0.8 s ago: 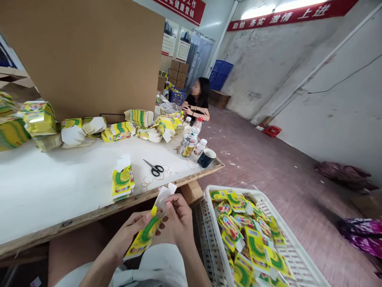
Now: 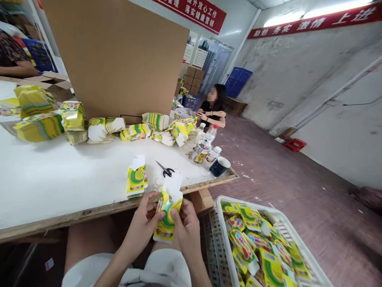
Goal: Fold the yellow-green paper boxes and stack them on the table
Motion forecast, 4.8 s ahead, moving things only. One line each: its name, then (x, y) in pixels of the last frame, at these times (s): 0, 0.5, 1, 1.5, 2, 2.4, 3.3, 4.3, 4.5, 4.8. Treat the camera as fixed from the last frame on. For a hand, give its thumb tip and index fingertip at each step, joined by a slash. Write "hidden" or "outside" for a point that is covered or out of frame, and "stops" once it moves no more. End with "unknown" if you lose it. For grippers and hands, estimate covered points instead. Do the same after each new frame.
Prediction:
yellow-green paper box: (168, 213) (170, 231) (170, 226) (167, 222) (212, 208) hidden hidden hidden hidden hidden
yellow-green paper box: (137, 176) (137, 176) (137, 176) (137, 176) (137, 176) (137, 176) (147, 198) (160, 217) stops
left hand: (166, 210)/(162, 195) (167, 225)/(169, 205) (169, 221)/(170, 198) (167, 216)/(169, 195) (159, 203)/(161, 189) (144, 197)/(146, 182) (144, 193)/(151, 188) (158, 213)/(160, 192) stops
right hand: (174, 209)/(175, 201) (180, 210)/(176, 214) (183, 204)/(177, 199) (172, 211)/(172, 199) (218, 212)/(218, 208) (170, 190)/(170, 188) (153, 203)/(153, 198) (176, 194)/(175, 189) (165, 202)/(166, 191) (163, 205)/(166, 194)

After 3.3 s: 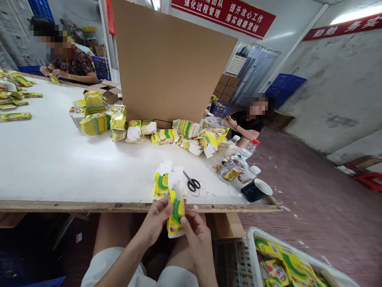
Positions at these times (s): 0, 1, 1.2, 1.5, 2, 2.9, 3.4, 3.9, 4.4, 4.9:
yellow-green paper box: (176, 210) (190, 236) (188, 232) (188, 235) (303, 256) hidden hidden hidden hidden hidden
yellow-green paper box: (162, 183) (162, 183) (162, 183) (162, 183) (163, 180) (177, 211) (182, 211) (187, 233) (187, 232) (199, 244)
left hand: (175, 204)/(181, 199) (188, 231)/(190, 206) (186, 227)/(191, 207) (189, 229)/(191, 204) (176, 208)/(177, 188) (174, 205)/(183, 200) (181, 209)/(174, 192) (186, 233)/(184, 202) (186, 230)/(192, 209) (197, 237)/(201, 212)
right hand: (181, 216)/(180, 210) (209, 215)/(206, 207) (194, 220)/(195, 206) (191, 221)/(193, 210) (277, 262)/(269, 241) (185, 212)/(184, 206) (187, 215)/(188, 212) (198, 214)/(195, 218) (191, 220)/(195, 210) (213, 227)/(212, 220)

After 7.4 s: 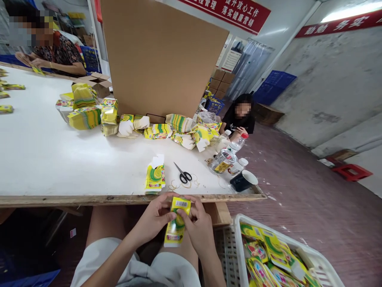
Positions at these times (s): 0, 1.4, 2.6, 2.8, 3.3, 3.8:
yellow-green paper box: (155, 175) (166, 180) (188, 218) (190, 230) (195, 240) (190, 236)
left hand: (180, 215)/(182, 197) (161, 189)/(158, 176) (187, 218)/(181, 193) (188, 228)/(189, 203) (193, 234)/(194, 209) (191, 233)/(194, 211)
right hand: (181, 209)/(185, 200) (173, 182)/(174, 178) unknown

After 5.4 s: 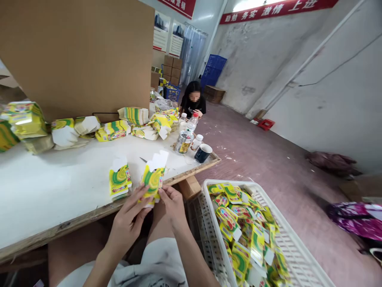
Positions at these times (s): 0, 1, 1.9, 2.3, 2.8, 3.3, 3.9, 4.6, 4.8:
yellow-green paper box: (152, 181) (145, 204) (152, 217) (155, 218) hidden hidden hidden hidden hidden
yellow-green paper box: (119, 178) (119, 178) (119, 178) (119, 178) (120, 175) (120, 176) (145, 209) (153, 211) (155, 225)
left hand: (144, 206)/(151, 195) (145, 200)/(139, 185) (152, 211)/(155, 194) (157, 212)/(158, 196) (128, 192)/(127, 181) (117, 197)/(122, 189) (140, 206)/(148, 200) (148, 208)/(147, 190) (151, 217)/(152, 202)

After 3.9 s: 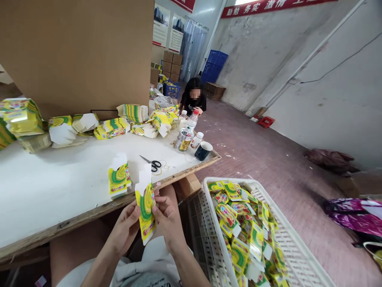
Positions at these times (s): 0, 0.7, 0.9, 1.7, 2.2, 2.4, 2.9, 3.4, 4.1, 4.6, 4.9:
yellow-green paper box: (146, 207) (154, 209) (156, 224) (155, 216) (224, 185) hidden hidden hidden hidden hidden hidden
yellow-green paper box: (119, 177) (119, 177) (119, 177) (119, 177) (119, 177) (119, 177) (120, 174) (151, 178) (140, 204) (148, 212) (151, 219)
left hand: (140, 205)/(149, 198) (149, 207)/(147, 188) (151, 216)/(152, 201) (153, 211)/(153, 193) (138, 199)/(136, 186) (130, 191)/(126, 176) (123, 192)/(122, 184) (145, 212)/(156, 204) (139, 200)/(144, 193) (146, 208)/(144, 190) (148, 216)/(147, 189)
right hand: (152, 206)/(153, 201) (159, 205)/(161, 188) (162, 202)/(158, 204) (158, 203)/(159, 194) (227, 188)/(223, 191) (232, 187)/(227, 186) (189, 188)/(188, 188) (155, 190)/(153, 187) (145, 204)/(147, 202) (155, 201)/(156, 188) (160, 197)/(159, 195)

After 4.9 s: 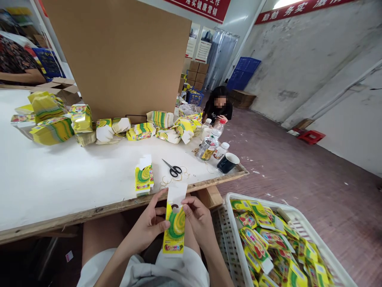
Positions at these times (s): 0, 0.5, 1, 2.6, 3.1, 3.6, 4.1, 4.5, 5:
yellow-green paper box: (143, 175) (143, 175) (143, 175) (168, 180) (152, 207) (159, 203) (165, 220) (164, 216) (169, 220)
left hand: (172, 221)/(170, 194) (172, 216)/(174, 196) (172, 212)/(174, 195) (161, 209)/(161, 194) (142, 198)/(154, 191) (154, 200)/(148, 184) (162, 217)/(159, 194) (164, 215)/(165, 194) (168, 215)/(168, 197)
right hand: (184, 204)/(183, 202) (177, 209)/(177, 197) (178, 206)/(179, 198) unknown

